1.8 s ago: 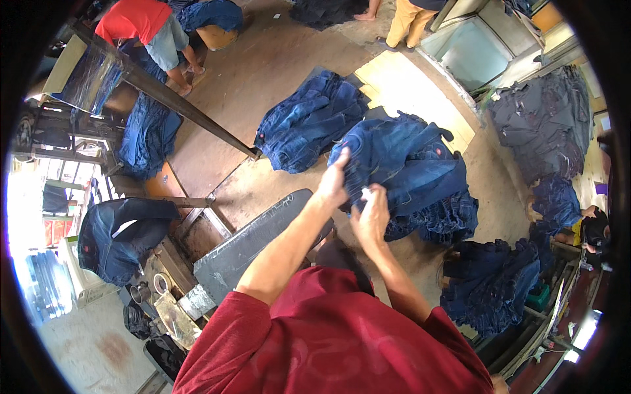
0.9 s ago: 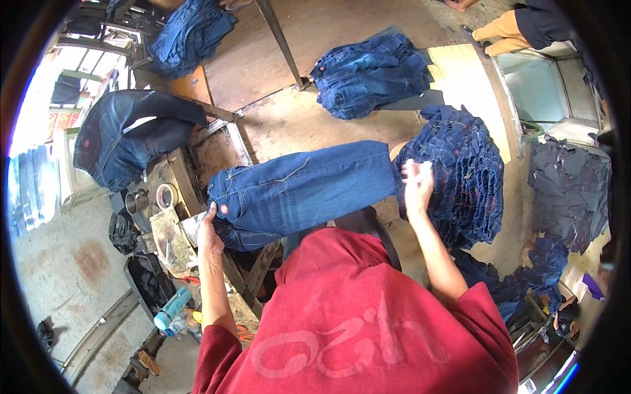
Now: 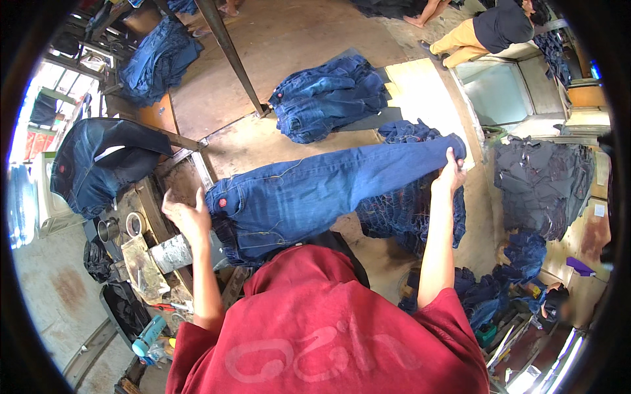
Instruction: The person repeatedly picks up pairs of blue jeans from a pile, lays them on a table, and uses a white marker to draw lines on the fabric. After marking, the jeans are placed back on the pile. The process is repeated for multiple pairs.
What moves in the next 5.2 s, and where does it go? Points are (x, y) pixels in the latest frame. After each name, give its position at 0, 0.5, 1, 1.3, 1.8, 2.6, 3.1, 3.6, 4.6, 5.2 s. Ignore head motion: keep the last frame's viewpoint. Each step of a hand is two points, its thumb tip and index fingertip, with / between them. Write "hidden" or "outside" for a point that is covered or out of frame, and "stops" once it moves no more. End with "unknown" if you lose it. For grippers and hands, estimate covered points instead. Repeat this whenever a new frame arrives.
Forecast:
blue jeans with red patch: (311, 189) (290, 201) (294, 202) (320, 187) (283, 220) (271, 216) (276, 213) (282, 213) (278, 215) (280, 218)
white marker: (459, 164) (465, 162) (472, 159) (480, 155) (341, 193) (292, 189) (295, 187) (302, 212) (300, 191) (301, 193)
left hand: (199, 189)/(185, 188) (361, 219)/(363, 198) (355, 220)/(357, 200) (279, 219)/(259, 188) (307, 183)/(283, 150) (314, 151)/(299, 160) stops
right hand: (451, 147)/(456, 162) (301, 189)/(313, 184) (315, 186)/(320, 188) (442, 140)/(457, 158) (345, 201)/(346, 193) (293, 201)/(293, 191) (297, 196)/(295, 193) (302, 215)/(301, 206) (302, 199)/(301, 195) (303, 200)/(303, 202)

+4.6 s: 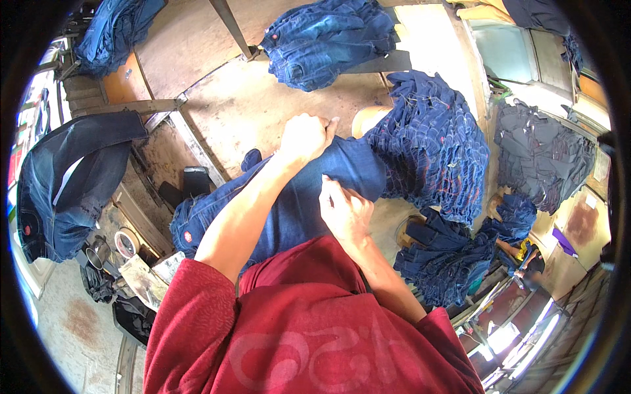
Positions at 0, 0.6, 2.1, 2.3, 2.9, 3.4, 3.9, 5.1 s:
blue jeans with red patch: (296, 202) (298, 205) (287, 202) (270, 207) (279, 204) (280, 205) (280, 201) (285, 198)
white marker: (325, 178) (328, 182) (357, 190) (286, 216) (238, 211) (242, 218) (241, 215) (243, 211)
left hand: (337, 121)/(322, 131) (336, 121)/(322, 134) (258, 212)/(253, 175) (247, 204)/(245, 187) (241, 201)/(229, 194) (243, 198)/(232, 193) (241, 196)/(235, 191) (241, 194)/(240, 187)
right hand: (328, 188)/(327, 184) (331, 190)/(331, 195) (352, 200)/(356, 189) (291, 226)/(289, 216) (243, 223)/(241, 220) stops

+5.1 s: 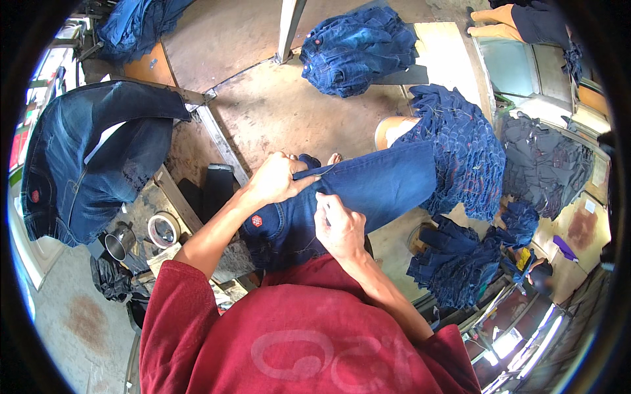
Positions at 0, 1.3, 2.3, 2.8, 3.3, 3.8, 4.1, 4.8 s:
right hand: (319, 205)/(321, 203) (322, 204)/(323, 201) (324, 210)/(325, 211) (324, 209)/(324, 206) (325, 211)/(326, 213) (327, 209)/(326, 206) (327, 212)/(328, 208) (332, 210)/(330, 209)

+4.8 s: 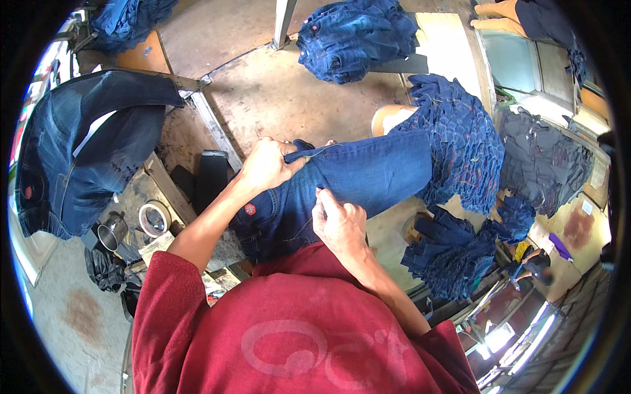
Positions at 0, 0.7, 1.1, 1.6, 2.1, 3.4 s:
blue jeans with red patch: (339, 177) (327, 187) (323, 179) (330, 176) (338, 188) (339, 186)
white marker: (319, 191) (390, 201) (394, 212) (391, 214) (386, 222) (339, 242)
left hand: (303, 161)/(297, 154) (261, 234)/(245, 234) (241, 228)/(232, 228) (247, 235)/(250, 226) (294, 222)/(306, 212) (288, 244)/(287, 223)
right hand: (323, 199)/(322, 197) (386, 204)/(381, 191) (389, 215)/(386, 203) (388, 218)/(387, 205) (386, 226)/(385, 213) (336, 242)/(347, 247)

